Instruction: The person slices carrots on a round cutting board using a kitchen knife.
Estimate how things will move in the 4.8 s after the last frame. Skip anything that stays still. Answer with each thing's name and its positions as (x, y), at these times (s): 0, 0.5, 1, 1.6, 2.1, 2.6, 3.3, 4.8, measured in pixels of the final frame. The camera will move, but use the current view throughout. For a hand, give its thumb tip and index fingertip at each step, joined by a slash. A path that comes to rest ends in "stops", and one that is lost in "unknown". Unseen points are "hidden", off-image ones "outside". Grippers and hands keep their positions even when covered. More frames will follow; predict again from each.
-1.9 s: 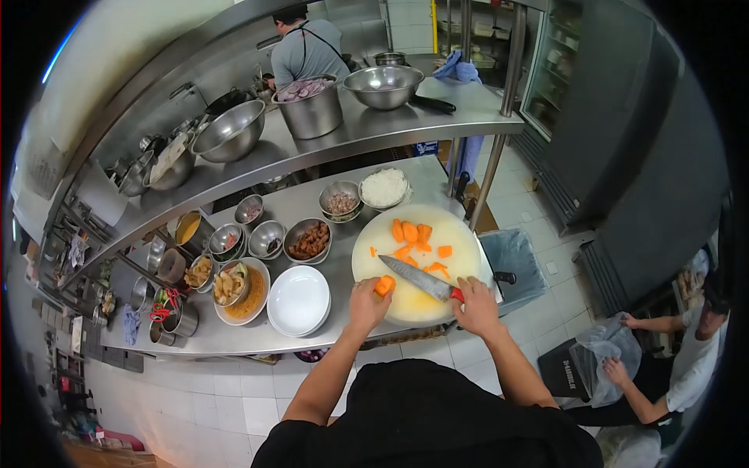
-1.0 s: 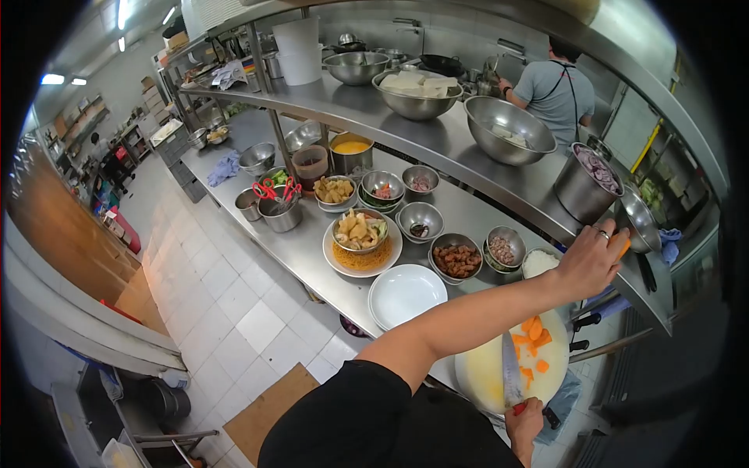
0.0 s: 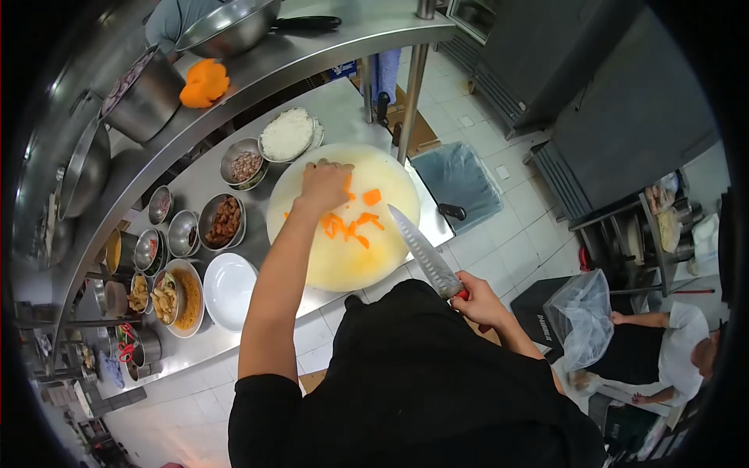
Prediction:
red-handled kitchen knife: (431, 262) (383, 247) (365, 266) (355, 265) (372, 259) (382, 267) (385, 248) (383, 249)
thick carrot piece: (348, 183) (321, 257) (330, 267) (330, 267) (328, 262) (339, 264) (340, 263) (329, 260)
left hand: (344, 189)/(351, 160) (335, 256)/(310, 245) (328, 265)/(324, 256) (329, 267)/(323, 256) (343, 271)/(320, 261) (337, 267)/(336, 250) (339, 262)/(334, 247) (328, 261)/(319, 257)
right hand: (455, 298)/(451, 285) (421, 277)/(413, 259) (420, 288)/(398, 263) (402, 284)/(394, 274) (406, 282)/(410, 272) (425, 288)/(430, 280) (413, 274)/(416, 265) (414, 276)/(410, 267)

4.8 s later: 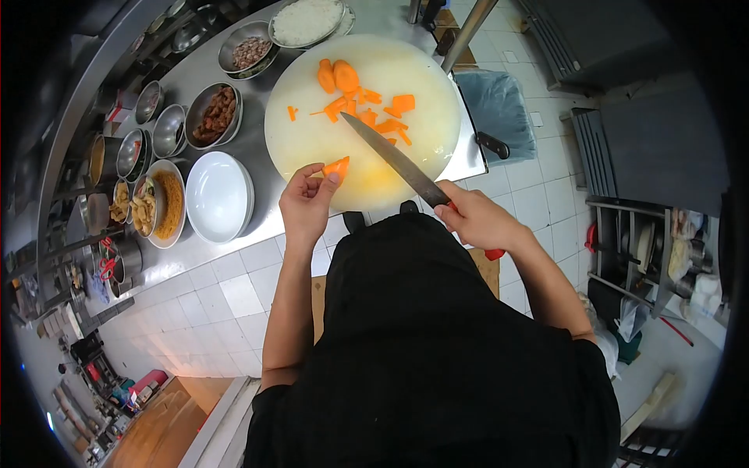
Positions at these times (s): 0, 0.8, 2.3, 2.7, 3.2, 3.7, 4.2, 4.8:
red-handled kitchen knife: (407, 170) (399, 189) (401, 207) (406, 214) (407, 216) (383, 200) (398, 213) (397, 214)
thick carrot piece: (336, 170) (362, 179) (351, 188) stops
left hand: (335, 172)/(324, 165) (361, 184)/(351, 171) (344, 188)/(341, 183) stops
right hand: (439, 212)/(435, 199) (442, 230)/(444, 217) (455, 245)/(453, 232) (460, 249)/(463, 244) (460, 250)/(462, 244) (427, 231)/(429, 222) (453, 251)/(454, 241) (448, 245)/(450, 240)

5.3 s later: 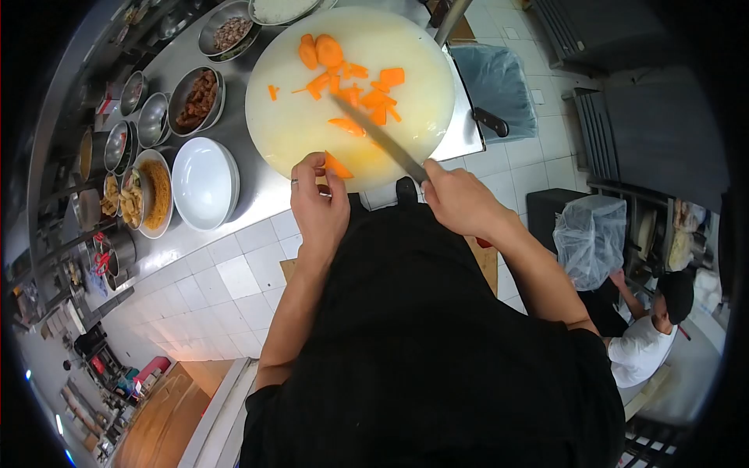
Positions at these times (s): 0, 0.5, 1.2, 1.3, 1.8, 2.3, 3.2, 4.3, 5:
red-handled kitchen knife: (392, 149) (394, 168) (394, 159) (394, 154) (402, 156) (401, 171) (397, 183) (426, 177) (417, 179)
thick carrot piece: (336, 166) (336, 171) (334, 164) (333, 163) (341, 159) (341, 162) (339, 161) (372, 156) (371, 157)
left hand: (330, 169)/(328, 156) (327, 170)/(323, 157) (319, 172)/(326, 146) (317, 173)/(330, 146) (344, 170)/(325, 142) (348, 178)/(322, 145) (336, 155)/(327, 159) (370, 151)/(358, 159) (369, 149)/(356, 159)
right hand: (428, 184)/(434, 177) (434, 198)/(436, 193) (443, 207)/(441, 190) (445, 201)/(442, 180) (445, 200)/(440, 177) (436, 198)/(442, 193) (418, 203)/(434, 209) (447, 202)/(458, 206) (436, 201)/(443, 214)

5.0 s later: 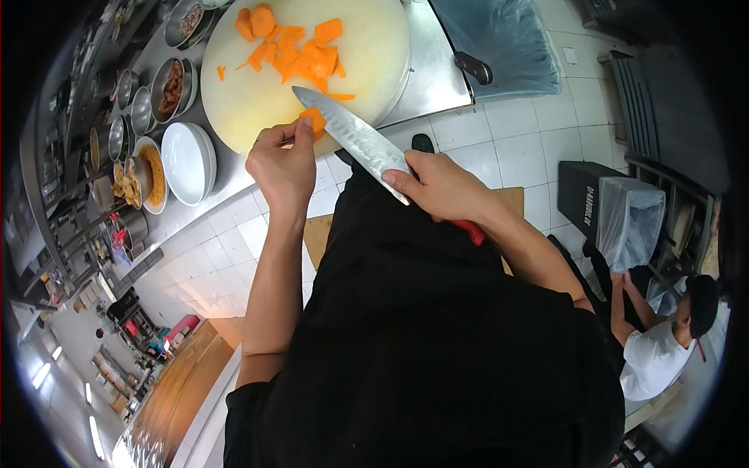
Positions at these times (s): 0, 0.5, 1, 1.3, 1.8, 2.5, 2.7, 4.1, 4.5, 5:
red-handled kitchen knife: (365, 143) (395, 128) (389, 123) (383, 135) (370, 146) (363, 149) (358, 149) (370, 133) (370, 148) (363, 137)
left hand: (306, 116)/(298, 127) (304, 116)/(284, 102) (319, 130)/(288, 102) (297, 120)/(285, 140) (293, 122)/(293, 142) (299, 119)/(304, 140) stops
right hand: (384, 170)/(405, 182) (417, 162)/(439, 177) (421, 160)/(446, 157) (414, 169)/(441, 167) (403, 178)/(432, 177) (387, 179)/(421, 183) (383, 178)/(413, 183) (398, 165)/(421, 170) (399, 177)/(428, 178) (398, 165)/(426, 158)

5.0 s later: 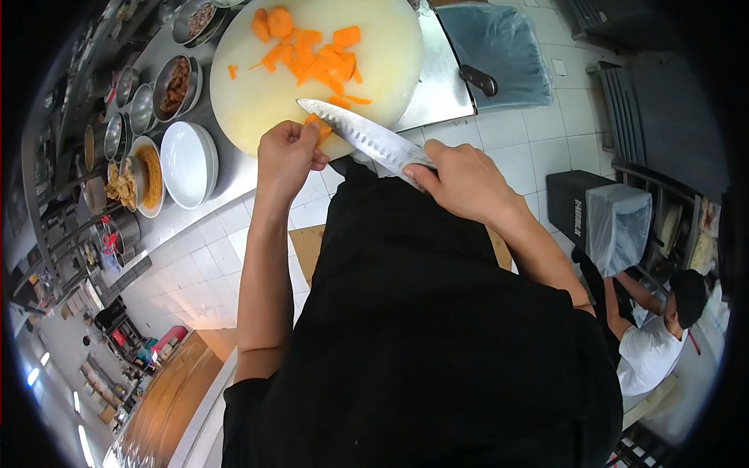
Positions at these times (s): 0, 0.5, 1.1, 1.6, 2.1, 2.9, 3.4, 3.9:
red-handled kitchen knife: (377, 142) (386, 130) (375, 118) (372, 152) (374, 155) (371, 152) (356, 145) (349, 144)
thick carrot piece: (317, 128) (309, 124) (289, 129) (301, 140) stops
left hand: (315, 118)/(316, 138) (306, 130)/(284, 112) (284, 138)/(273, 118) (307, 151)/(289, 126) (308, 151)/(289, 131) stops
right hand: (411, 169)/(436, 164) (423, 165)/(446, 161) (416, 152)/(440, 144) (404, 179)/(429, 173) (405, 182)/(431, 175) (397, 178)/(421, 190) (377, 171)/(404, 182) (368, 167)/(393, 179)

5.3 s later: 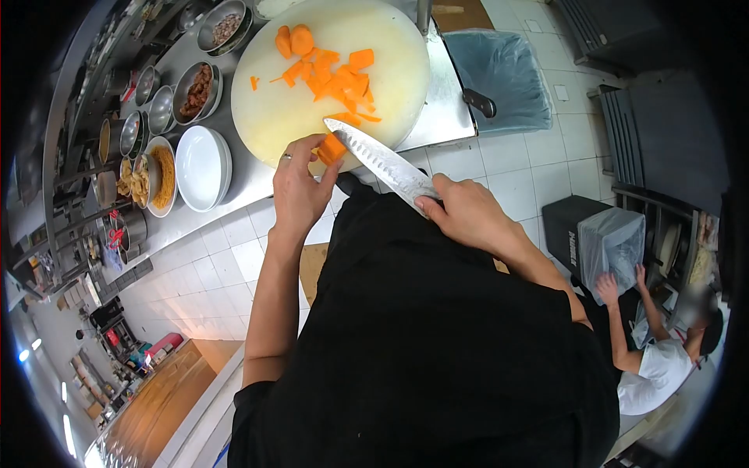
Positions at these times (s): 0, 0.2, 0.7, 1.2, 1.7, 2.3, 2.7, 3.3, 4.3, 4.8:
red-handled kitchen knife: (391, 168) (390, 167) (394, 155) (391, 166) (379, 159) (387, 158) (367, 124) (365, 126) (379, 146) (373, 153)
thick carrot piece: (331, 147) (331, 148) (336, 146) (332, 147) (332, 146) (303, 144) (305, 144) (305, 146) (318, 145) (312, 132)
left hand: (343, 158)/(320, 135) (338, 159)/(323, 137) (338, 158)/(324, 136) (337, 158)/(323, 137) (337, 159)/(323, 136) (294, 143)/(291, 135) (299, 151)/(292, 130) (309, 156)/(293, 131) (317, 152)/(304, 136) (309, 132)/(305, 128)
right hand: (420, 199)/(440, 197) (422, 199)/(443, 195) (420, 191)/(444, 193) (414, 193)/(434, 203) (398, 184)/(420, 195) (413, 185)/(434, 185) (406, 157)/(423, 153) (406, 156)/(422, 154) (417, 182)/(426, 174) (408, 182)/(407, 151)

